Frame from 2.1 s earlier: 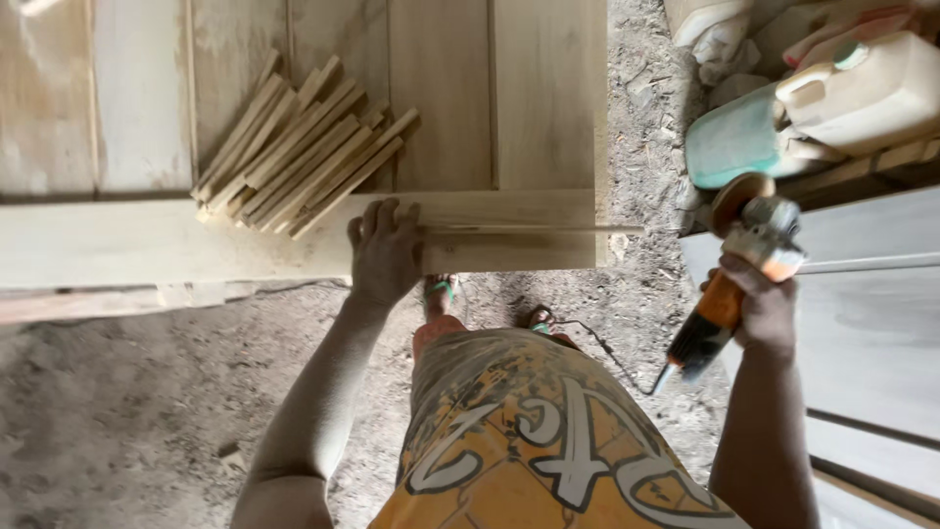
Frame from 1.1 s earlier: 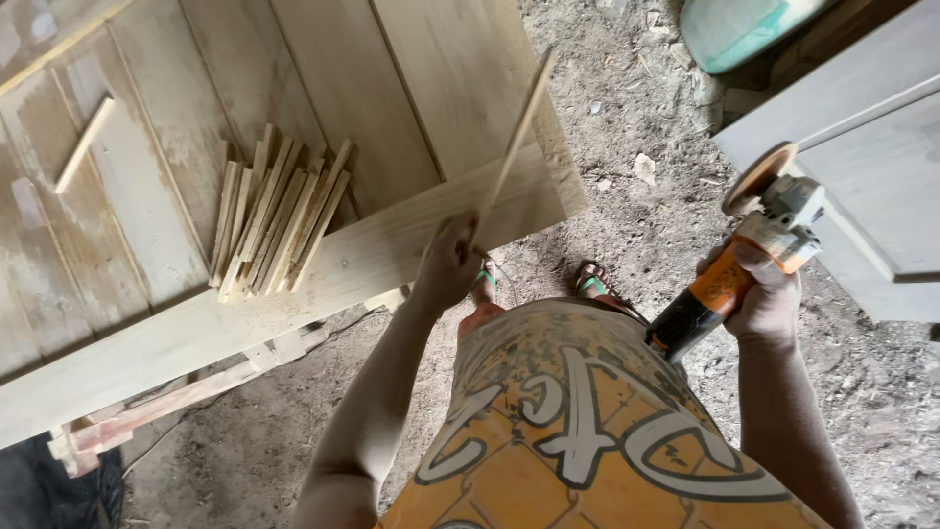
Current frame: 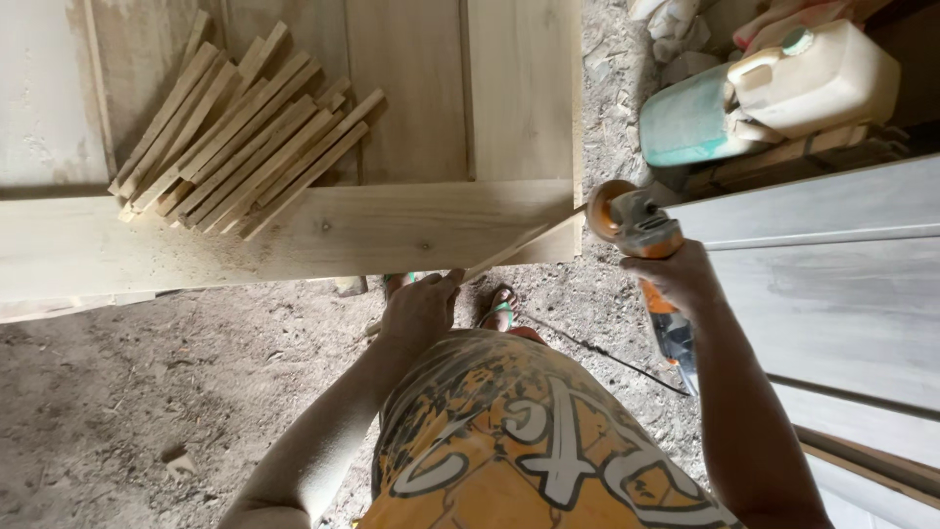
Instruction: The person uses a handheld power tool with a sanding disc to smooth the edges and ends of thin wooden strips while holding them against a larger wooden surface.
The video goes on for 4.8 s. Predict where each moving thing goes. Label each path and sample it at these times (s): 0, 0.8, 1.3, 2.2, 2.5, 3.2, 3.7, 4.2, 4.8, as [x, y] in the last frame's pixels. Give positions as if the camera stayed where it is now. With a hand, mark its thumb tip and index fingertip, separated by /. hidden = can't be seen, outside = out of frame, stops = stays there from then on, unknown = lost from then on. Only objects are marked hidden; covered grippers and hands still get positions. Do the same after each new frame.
orange angle grinder with sanding disc: [656, 264] [593, 276] [694, 237] [639, 232] [662, 240] [632, 238] [677, 227] [570, 274] [663, 203]
long thin wooden strip: [514, 248] [497, 256] [501, 241] [502, 240] [501, 238] [501, 239] [490, 230] [488, 243] [495, 235]
left hand: [456, 288]/[458, 271] [458, 286]/[454, 282] [461, 289]/[454, 273] [459, 278]/[455, 273] [459, 279]/[450, 289] [459, 278]/[450, 287] [453, 269]/[446, 281] stops
right hand: [623, 268]/[636, 258] [561, 292]/[573, 277] [662, 239]/[679, 232] [605, 243]/[618, 229] [626, 244]/[643, 233] [597, 250]/[609, 234] [641, 232]/[660, 220] [544, 286]/[557, 268] [630, 211]/[645, 202]

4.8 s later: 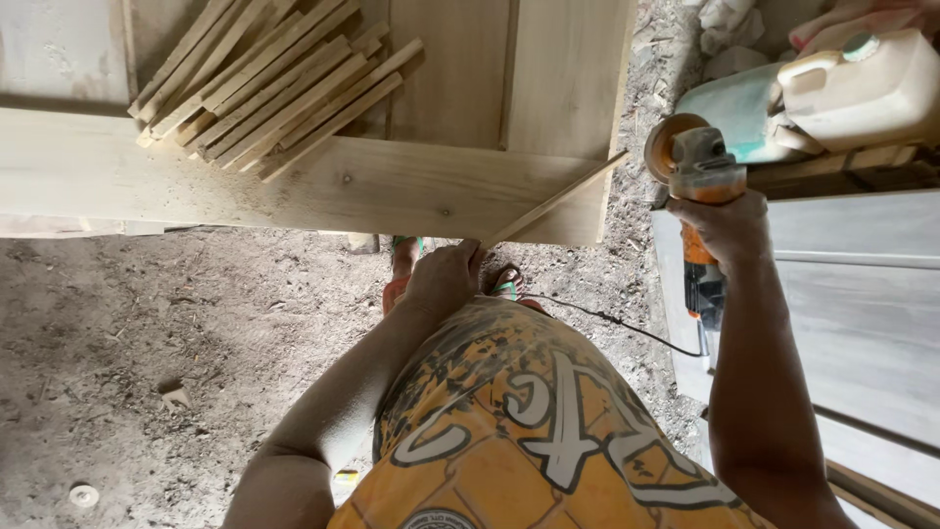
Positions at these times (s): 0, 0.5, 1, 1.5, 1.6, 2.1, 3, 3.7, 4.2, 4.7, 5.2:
orange angle grinder with sanding disc: [705, 206] [581, 265] [718, 208] [616, 259] [603, 252] [700, 199] [678, 209] [612, 263] [686, 209] [606, 259] [708, 207]
right hand: [669, 209]/[685, 202] [554, 282]/[565, 259] [687, 213]/[705, 201] [586, 271]/[599, 254] [577, 267]/[590, 247] [667, 200]/[683, 188] [643, 215]/[655, 199] [584, 279]/[593, 259] [651, 214]/[663, 195] [578, 270]/[587, 250] [674, 212]/[689, 200]

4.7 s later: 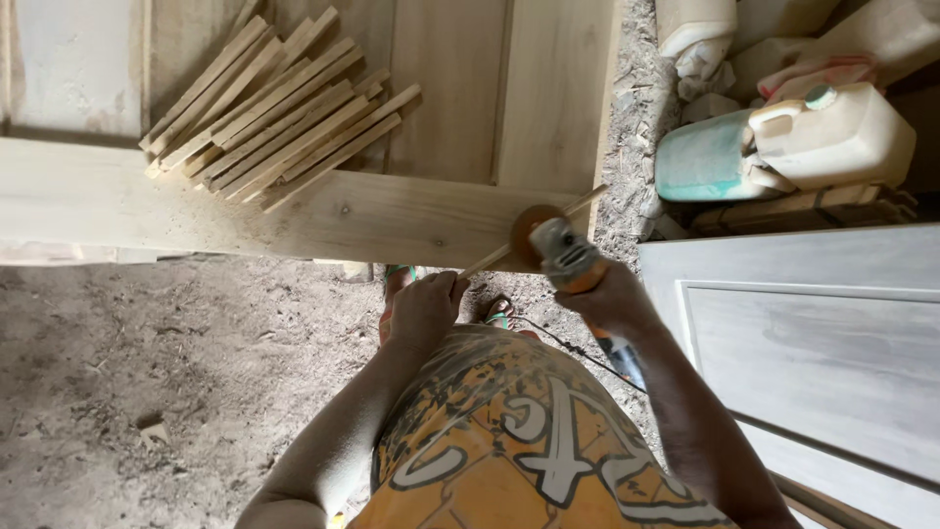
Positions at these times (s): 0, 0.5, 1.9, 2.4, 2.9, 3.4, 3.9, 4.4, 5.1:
orange angle grinder with sanding disc: [587, 291] [680, 242] [560, 282] [670, 241] [643, 293] [573, 295] [686, 239] [575, 294] [711, 249]
long thin wooden strip: [511, 247] [517, 242] [514, 241] [510, 242] [529, 243] [531, 245] [531, 246] [533, 244] [532, 236]
right hand: [561, 301]/[569, 282] [649, 247]/[663, 236] [536, 303]/[550, 282] [640, 245]/[653, 236] [609, 299]/[623, 282] [550, 314]/[560, 295] [659, 244]/[670, 230] [551, 313]/[559, 291] [686, 242]/[697, 236]

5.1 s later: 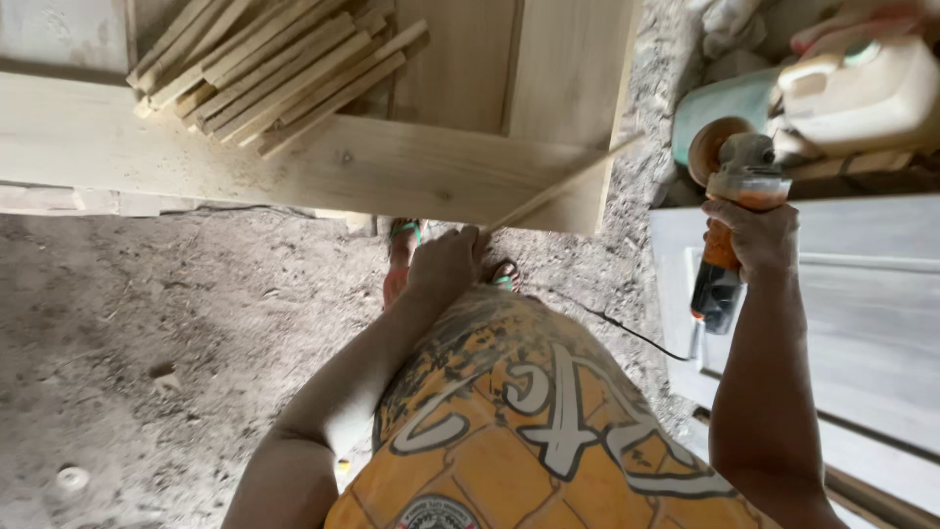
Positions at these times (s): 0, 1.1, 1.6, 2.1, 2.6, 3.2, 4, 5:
orange angle grinder with sanding disc: [734, 217] [713, 200] [702, 298] [699, 313] [692, 309] [689, 298] [698, 309] [631, 277]
long thin wooden strip: [543, 197] [556, 204] outside outside outside outside outside hidden
short thin wooden strip: hidden hidden hidden outside outside [528, 157] [517, 167] [580, 207]
left hand: [481, 247]/[470, 250] [477, 244]/[465, 261] [169, 59]/[189, 79] [196, 35]/[165, 11] [191, 3]/[190, 6] [482, 199]/[482, 184] [472, 209]/[464, 209] [527, 237]/[522, 238]
right hand: [708, 210]/[720, 203] [683, 196]/[703, 186] [717, 287]/[709, 278] [711, 303]/[703, 290] [699, 301]/[693, 290] [699, 292]/[697, 277] [704, 302]/[705, 289] [593, 283]/[608, 257]

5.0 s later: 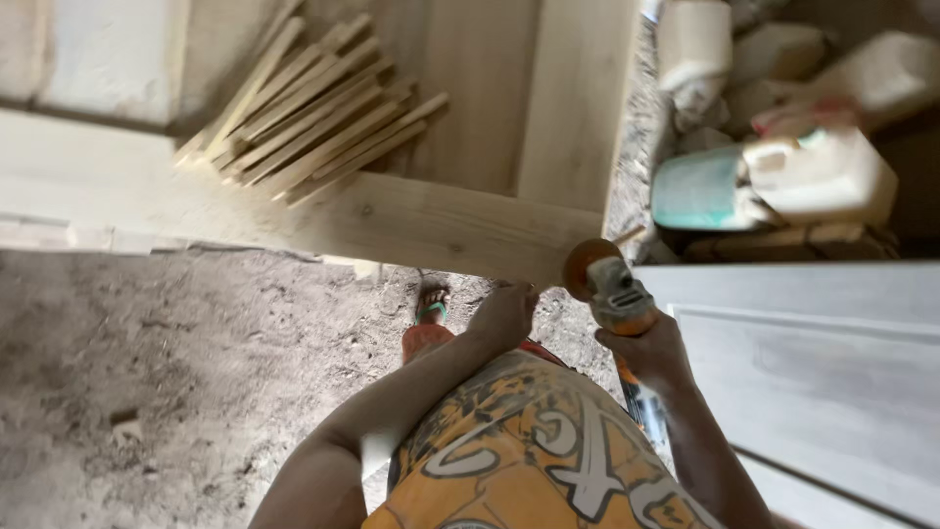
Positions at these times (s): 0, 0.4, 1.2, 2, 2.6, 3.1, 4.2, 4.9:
orange angle grinder with sanding disc: [629, 326] [650, 326] [644, 304] [667, 310] [602, 322] [667, 284] [609, 310] [705, 283]
short thin wooden strip: [582, 264] [578, 251] [572, 261] [567, 251] [568, 257] [557, 267] [573, 252] [565, 248]
left hand: [536, 288]/[529, 289] [536, 295]/[525, 296] [530, 300]/[517, 301] [524, 292]/[524, 302] [525, 298]/[514, 305] [519, 302]/[507, 309] [522, 290]/[511, 298] [524, 292]/[509, 291]
right hand: [597, 330]/[607, 309] [617, 333]/[633, 317] [613, 315]/[621, 298] [636, 307]/[650, 297] [572, 334]/[583, 313] [637, 290]/[646, 274] [583, 324]/[591, 304] [679, 280]/[688, 275]

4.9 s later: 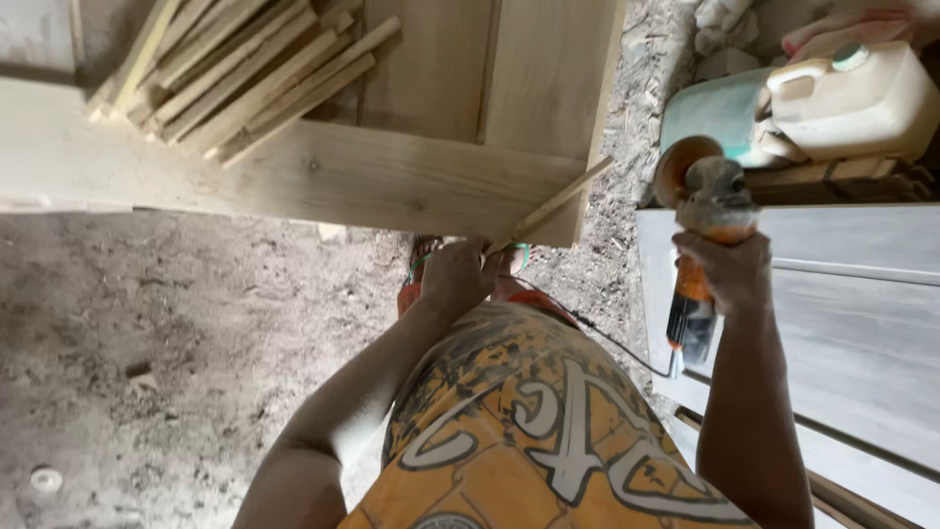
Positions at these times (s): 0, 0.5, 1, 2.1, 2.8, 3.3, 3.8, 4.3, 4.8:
orange angle grinder with sanding disc: [708, 242] [635, 281] [621, 259] [676, 254] [587, 277] [588, 268] [668, 221] [635, 276] [581, 274]
short thin wooden strip: [549, 206] [535, 210] [520, 228] [530, 219] [535, 206] [538, 210] [533, 211] stops
left hand: [502, 256]/[488, 255] [496, 258]/[487, 275] [484, 262]/[465, 282] [488, 262]/[462, 273] [491, 260]/[475, 259] [491, 265]/[478, 270] [489, 266]/[473, 267] [488, 261]/[481, 263] [488, 260]/[483, 264]
right hand: [679, 239]/[690, 233] [601, 290]/[615, 271] [588, 269]/[603, 254] [641, 249]/[655, 239] [556, 290]/[570, 263] [556, 283]/[573, 257] [630, 223]/[642, 206] [598, 283]/[612, 265] [552, 292]/[567, 266]

